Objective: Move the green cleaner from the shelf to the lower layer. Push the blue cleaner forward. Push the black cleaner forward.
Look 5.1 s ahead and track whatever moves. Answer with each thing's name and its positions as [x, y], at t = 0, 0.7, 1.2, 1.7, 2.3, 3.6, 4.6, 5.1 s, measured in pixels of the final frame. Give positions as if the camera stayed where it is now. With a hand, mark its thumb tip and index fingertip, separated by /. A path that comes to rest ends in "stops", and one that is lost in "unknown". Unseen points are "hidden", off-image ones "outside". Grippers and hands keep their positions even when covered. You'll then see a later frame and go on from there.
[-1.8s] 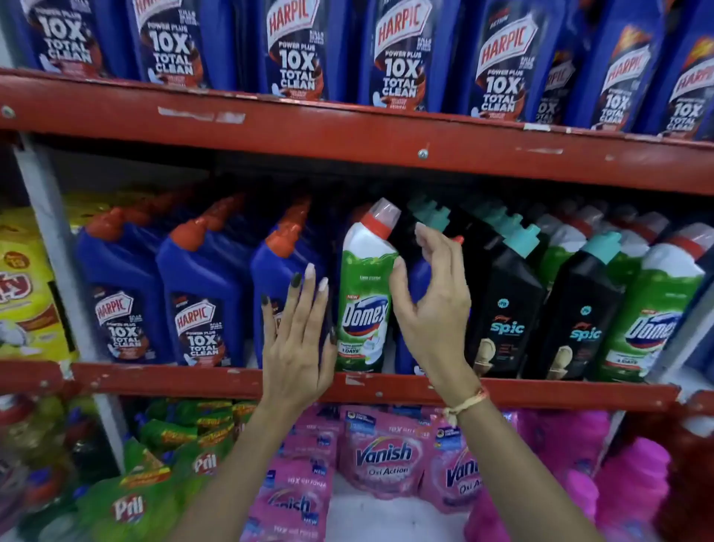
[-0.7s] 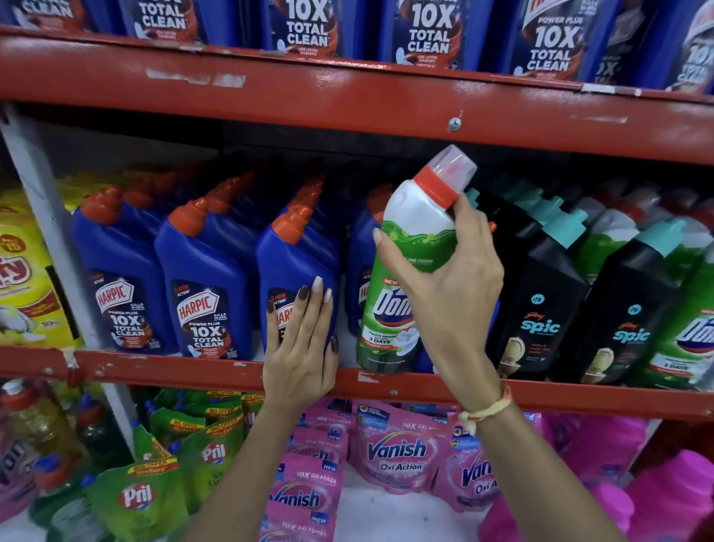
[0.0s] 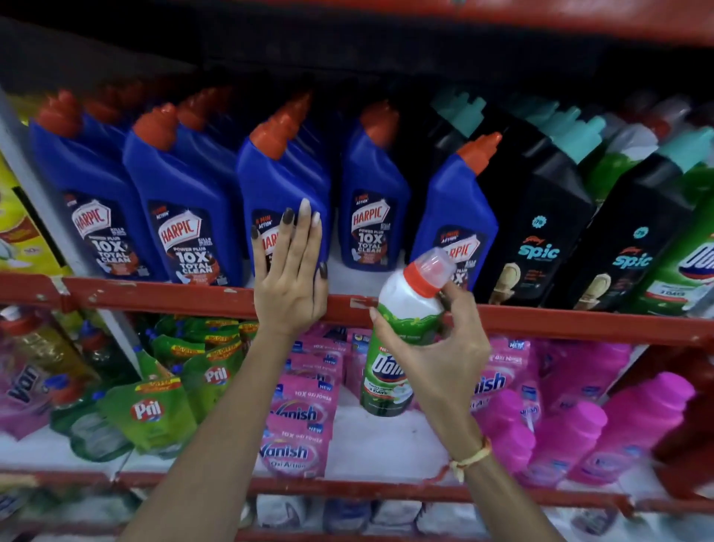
green Domex bottle: [404, 335] [400, 411] [415, 404] stops
blue Harpic bottle: [454, 227] [454, 227] [454, 227] [454, 227] [415, 212] [380, 215] stops
black Spic bottle: [628, 232] [628, 232] [628, 232] [628, 232] [628, 232] [628, 232] [636, 229] [597, 183]
left hand: [317, 258]/[310, 214] [314, 258]/[308, 214] [314, 253]/[309, 211] [343, 248]/[331, 199] [338, 250]/[325, 201] [385, 258]/[376, 205] [398, 252]/[392, 206] [395, 254]/[392, 206]
right hand: [379, 310]/[428, 281] [376, 407]/[412, 391] [397, 366]/[441, 336] [444, 187]/[518, 148] [396, 162]/[438, 143] [408, 168]/[434, 157] [614, 185]/[686, 171] [597, 87]/[672, 76]

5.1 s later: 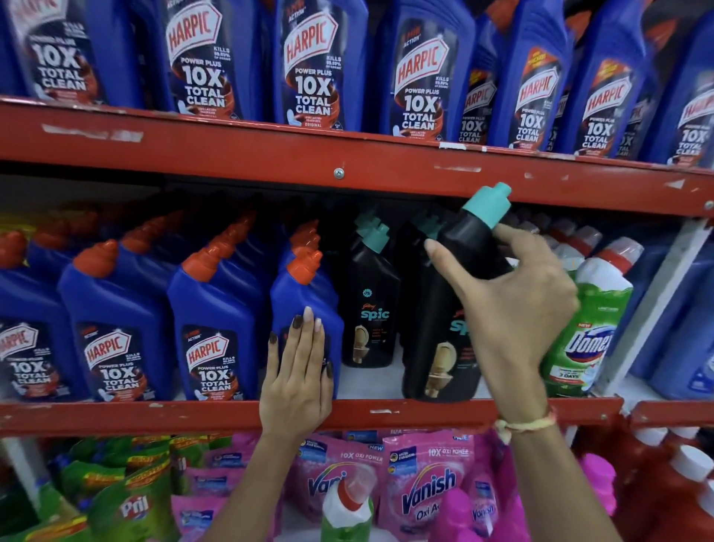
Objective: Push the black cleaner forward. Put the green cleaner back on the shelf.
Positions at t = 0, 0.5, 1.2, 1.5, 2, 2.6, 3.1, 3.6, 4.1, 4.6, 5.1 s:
green Domex bottle: [347, 517] [347, 517] [347, 517] [347, 517] [347, 517] [345, 532] [346, 531] [379, 472] [491, 358] [533, 305] [523, 318]
black Spic bottle: [455, 300] [376, 314] [375, 322] stops
right hand: [438, 235]/[491, 225] [350, 267]/[394, 264] [348, 283]/[392, 276] [348, 287]/[394, 274] [375, 368]/[396, 350] [317, 536]/[370, 493] [321, 533]/[368, 501] [357, 468]/[404, 430] [473, 334]/[513, 310] [516, 278]/[546, 266] [507, 286]/[545, 278]

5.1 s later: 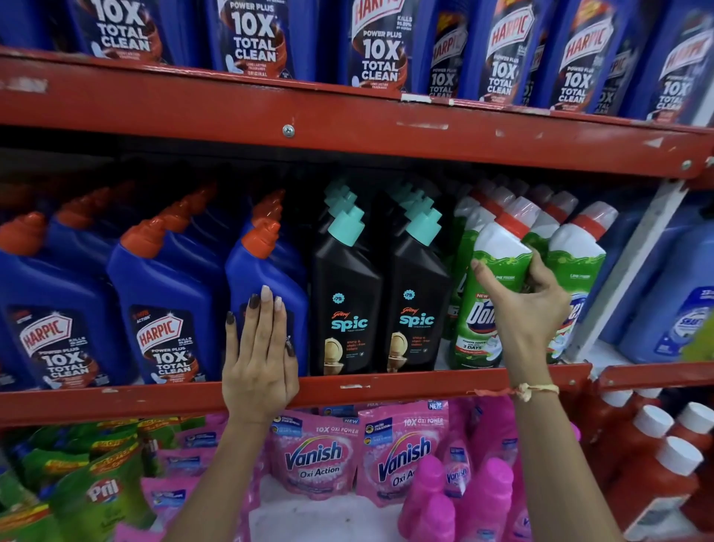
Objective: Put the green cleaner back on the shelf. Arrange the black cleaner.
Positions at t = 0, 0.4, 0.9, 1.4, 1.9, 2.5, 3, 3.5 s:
left hand: [280, 338]/[270, 296] [280, 337]/[268, 297] [280, 338]/[269, 297] [280, 339]/[270, 297] [280, 340]/[270, 299] [287, 338]/[270, 299] [284, 351]/[270, 312] [281, 349]/[267, 310]
right hand: [478, 255]/[518, 247] [483, 254]/[516, 251] [416, 321]/[471, 302] [380, 340]/[444, 322] [387, 343]/[447, 319] [345, 348]/[406, 321] [309, 357]/[382, 325] [311, 357]/[384, 326]

